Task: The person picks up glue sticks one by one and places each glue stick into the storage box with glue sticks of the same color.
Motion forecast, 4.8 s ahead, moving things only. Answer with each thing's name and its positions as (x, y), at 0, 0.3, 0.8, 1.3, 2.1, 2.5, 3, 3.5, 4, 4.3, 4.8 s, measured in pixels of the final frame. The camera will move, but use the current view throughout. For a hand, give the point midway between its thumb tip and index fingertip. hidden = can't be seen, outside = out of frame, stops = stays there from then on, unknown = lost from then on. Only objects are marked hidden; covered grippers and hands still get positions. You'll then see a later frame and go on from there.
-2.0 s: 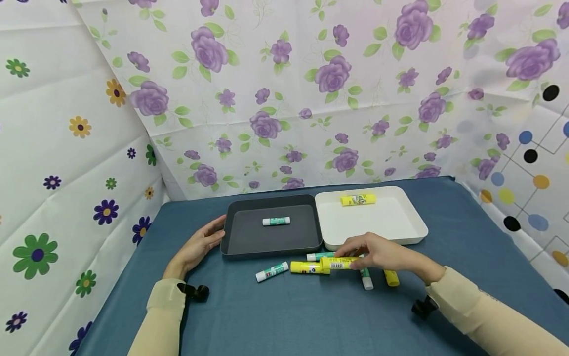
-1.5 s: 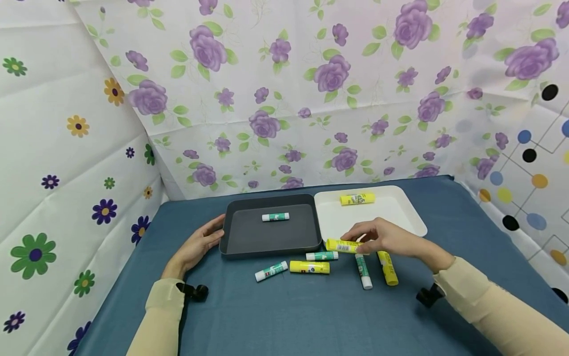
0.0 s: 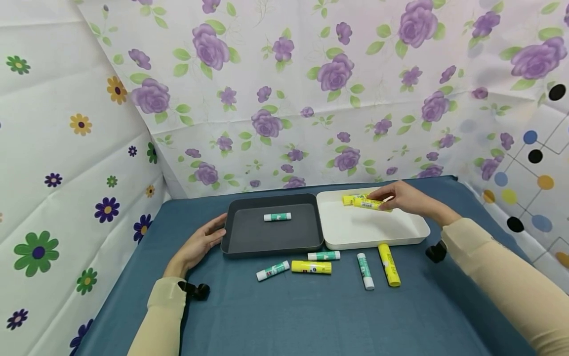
right hand: (367, 201) (367, 200) (363, 201) (361, 204) (364, 203) (365, 201) (364, 199) (363, 200) (362, 204) (363, 208) (362, 217)

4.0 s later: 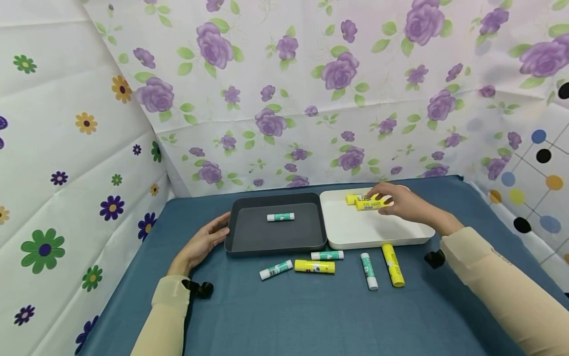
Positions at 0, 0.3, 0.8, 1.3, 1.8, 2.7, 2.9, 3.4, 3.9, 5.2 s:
right hand: (366, 203) (367, 207) (366, 216) (364, 227) (368, 237) (360, 262) (358, 264) (358, 273) (357, 268) (353, 273)

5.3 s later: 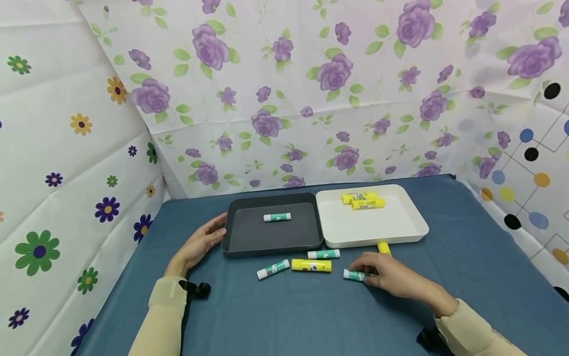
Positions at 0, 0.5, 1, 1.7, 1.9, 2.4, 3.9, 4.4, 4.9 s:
green and white glue stick: (358, 276) (358, 275) (354, 265) (338, 233) (329, 223) (306, 208) (284, 202) (286, 207) (288, 209)
right hand: (349, 271) (349, 270) (346, 261) (332, 231) (324, 221) (301, 207) (281, 199) (283, 204) (285, 206)

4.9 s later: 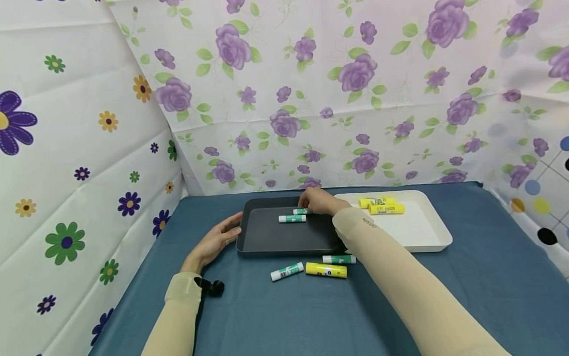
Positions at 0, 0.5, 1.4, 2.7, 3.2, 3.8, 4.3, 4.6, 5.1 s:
right hand: (301, 208) (303, 206) (314, 199) (344, 216) (365, 229) (393, 246) (404, 255) (403, 257) (400, 259)

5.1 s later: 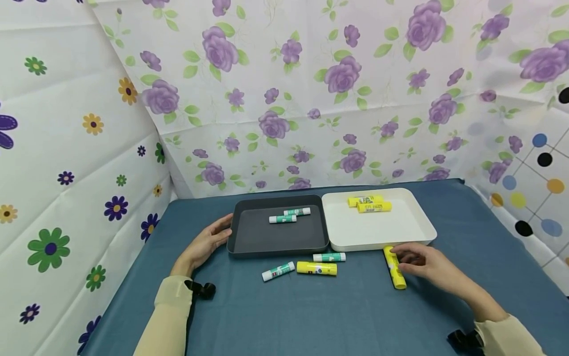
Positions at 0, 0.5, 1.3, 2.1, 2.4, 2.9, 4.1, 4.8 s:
yellow glue stick: (395, 267) (389, 268) (390, 266) (395, 264) (395, 265) (394, 264) (372, 201) (347, 203)
right hand: (387, 255) (378, 262) (385, 267) (388, 263) (388, 262) (388, 261) (371, 199) (345, 199)

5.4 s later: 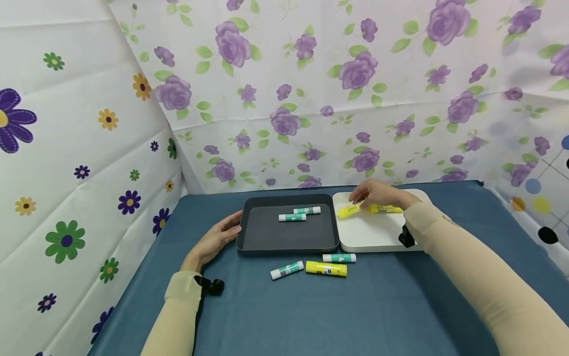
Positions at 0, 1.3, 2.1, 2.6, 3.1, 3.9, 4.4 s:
right hand: (350, 204) (348, 208) (353, 203) (356, 205) (354, 202) (347, 212) (341, 225)

